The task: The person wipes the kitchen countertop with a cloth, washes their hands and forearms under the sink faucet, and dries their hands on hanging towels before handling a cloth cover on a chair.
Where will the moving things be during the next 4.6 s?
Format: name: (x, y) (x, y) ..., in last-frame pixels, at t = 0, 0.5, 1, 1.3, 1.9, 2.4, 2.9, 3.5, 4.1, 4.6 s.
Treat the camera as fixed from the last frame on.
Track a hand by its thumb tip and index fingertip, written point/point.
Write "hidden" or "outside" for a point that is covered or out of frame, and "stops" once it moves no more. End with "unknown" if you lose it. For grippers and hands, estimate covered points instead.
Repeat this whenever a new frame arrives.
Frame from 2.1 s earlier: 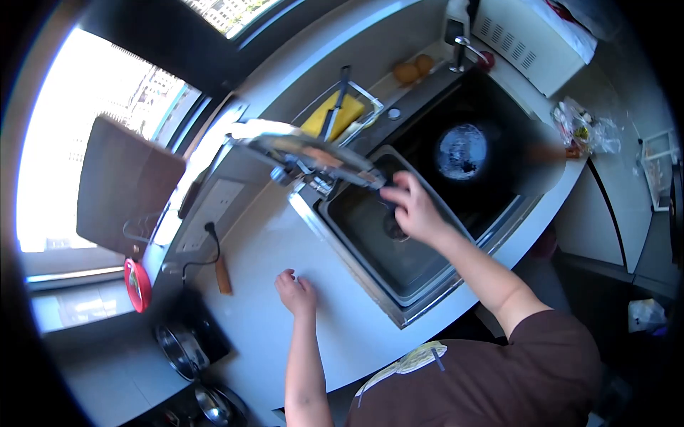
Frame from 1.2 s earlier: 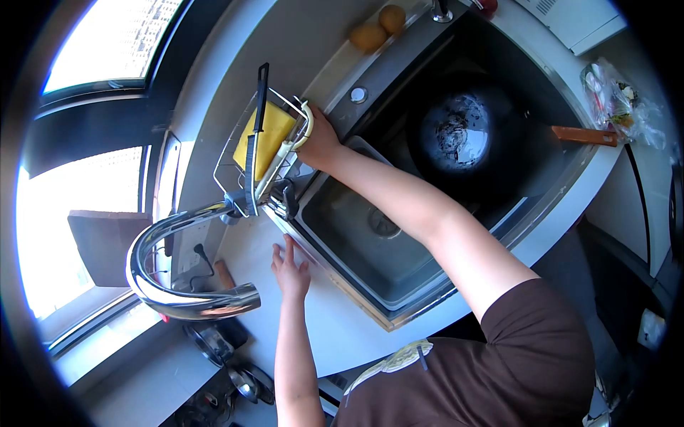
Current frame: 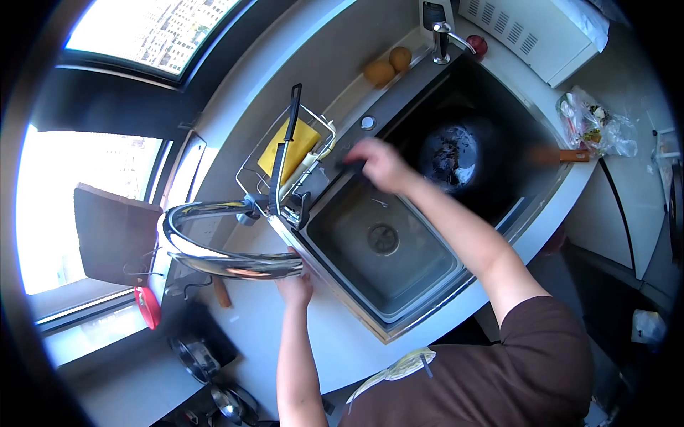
dark cloth with green patch: (351, 163) (340, 162) (330, 160) (316, 194) (294, 250) (308, 325) (309, 333) (365, 363) (453, 315) (410, 291)
left hand: (305, 275)/(292, 245) (304, 276)/(291, 247) (304, 274)/(290, 246) (304, 275)/(291, 252) (307, 330)/(294, 321) (310, 360)/(304, 350) (305, 376)/(300, 366) (320, 380)/(317, 369) (348, 351)/(343, 338) (338, 340)/(347, 317)
right hand: (367, 161)/(351, 156) (346, 150)/(332, 140) (339, 143)/(328, 130) (313, 163)/(305, 152) (311, 232)/(299, 227) (333, 306)/(315, 301) (326, 302)/(311, 298) (368, 346)/(366, 337) (465, 311)/(461, 310) (415, 274)/(404, 260)

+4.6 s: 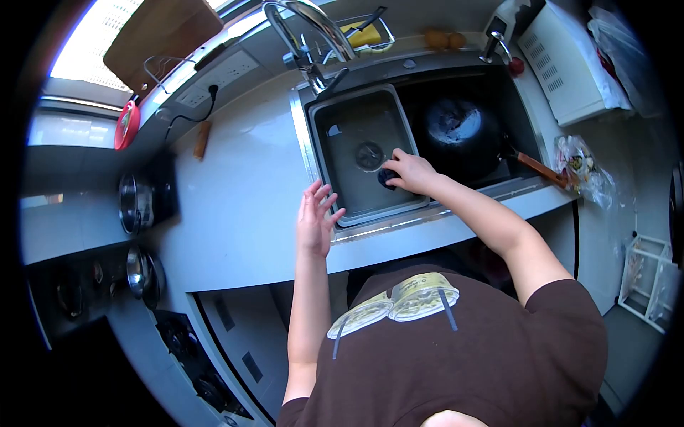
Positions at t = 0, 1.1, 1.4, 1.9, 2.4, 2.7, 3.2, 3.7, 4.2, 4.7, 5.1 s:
right hand: (392, 180)/(388, 165) (339, 69)/(341, 72) (346, 73)/(344, 79) (359, 55)/(345, 64) (332, 68)/(330, 77) (319, 71)/(325, 73) (313, 49)/(318, 76) (283, 77)/(302, 82) (279, 85)/(303, 88) (244, 53)/(263, 72) (263, 68)/(277, 75)

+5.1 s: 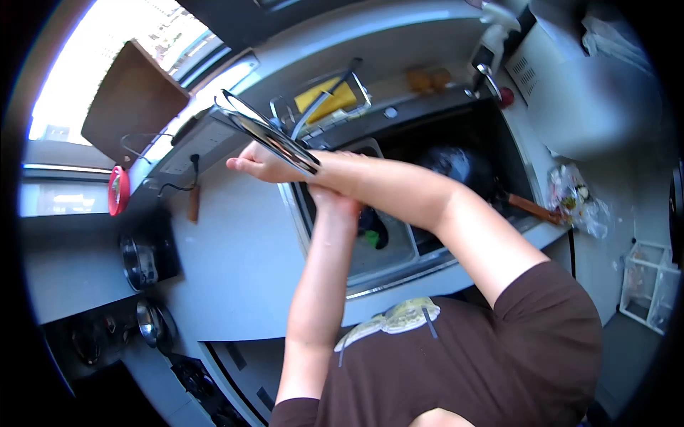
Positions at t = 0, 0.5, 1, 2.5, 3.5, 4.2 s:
left hand: (312, 153)/(335, 153) (312, 148)/(332, 139) (432, 276)/(464, 273) (363, 124)/(355, 137) (368, 140)/(364, 154) (366, 158)/(357, 163)
right hand: (233, 166)/(249, 166) (295, 128)/(308, 149) (287, 172)/(303, 175) (291, 270)/(274, 245) (306, 182)/(313, 184) (308, 348)/(263, 293)

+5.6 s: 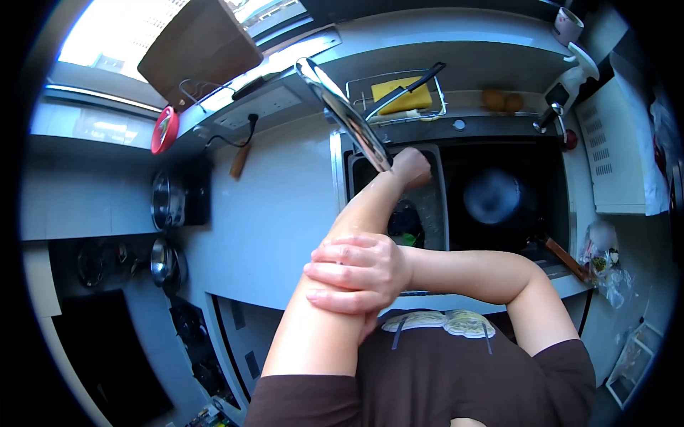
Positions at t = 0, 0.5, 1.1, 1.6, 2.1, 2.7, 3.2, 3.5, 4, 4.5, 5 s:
left hand: (419, 174)/(414, 175) (410, 176)/(409, 172) (405, 172)/(402, 155) (418, 211)/(404, 147) (412, 223)/(406, 168) (410, 229)/(409, 173) (409, 229)/(412, 175) (404, 222)/(403, 190) (411, 214)/(422, 197) (416, 210)/(403, 159) (378, 168)/(379, 147)
right hand: (349, 333)/(312, 286) (394, 179)/(389, 162) (379, 148)/(363, 150) (395, 154)/(380, 157) (388, 160)/(384, 171) (398, 170)/(389, 180) (394, 154)/(386, 169) (378, 171)/(383, 166) (392, 156)/(388, 170) (377, 161)/(374, 161) (413, 142)/(388, 154)

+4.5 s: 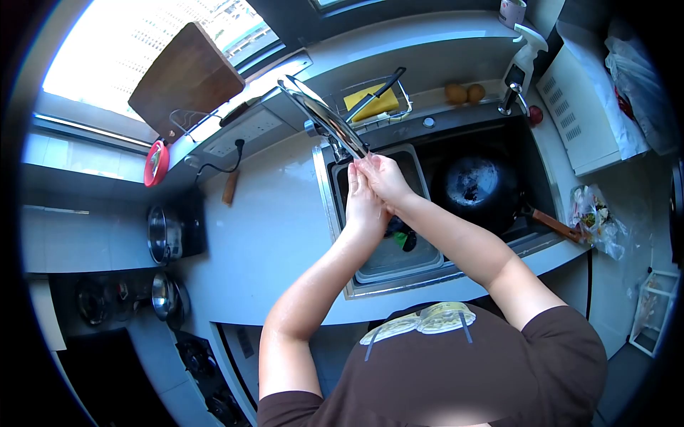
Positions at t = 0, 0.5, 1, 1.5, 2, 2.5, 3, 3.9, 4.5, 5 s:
left hand: (399, 201)/(379, 155) (358, 164)/(356, 147) (348, 155)/(381, 140) (356, 148)/(390, 150) (335, 144)/(365, 162) (347, 151)/(368, 144) (321, 158)/(368, 128) (366, 152)/(372, 153) (367, 152)/(364, 165) (366, 140)/(357, 146)
right hand: (357, 160)/(354, 162) (386, 138)/(365, 151) (374, 142)/(352, 150) (352, 166)/(361, 165) (374, 166)/(362, 159) (375, 166)/(359, 152) (429, 122)/(365, 127) (382, 145)/(372, 136) (366, 169)/(367, 160) (378, 155)/(364, 134)

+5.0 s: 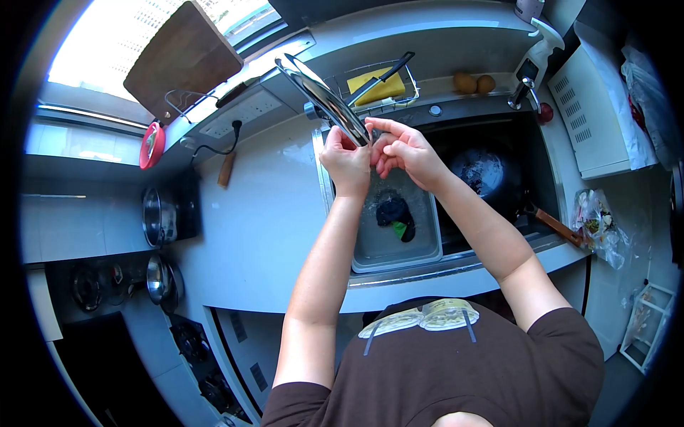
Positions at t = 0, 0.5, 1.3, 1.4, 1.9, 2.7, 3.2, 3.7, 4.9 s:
left hand: (369, 126)/(359, 132) (338, 122)/(376, 112) (325, 129)/(360, 113) (329, 128)/(356, 117) (357, 108)/(365, 102) (342, 117)/(371, 101) (388, 117)/(376, 108) (358, 135)/(379, 132) (374, 142)/(389, 157)
right hand: (382, 142)/(367, 120) (402, 114)/(376, 112) (394, 136)/(365, 137) (388, 137)/(361, 142) (370, 124)/(347, 130) (393, 122)/(359, 124) (389, 96)/(362, 116) (346, 78)/(336, 108) (326, 140)/(332, 154)

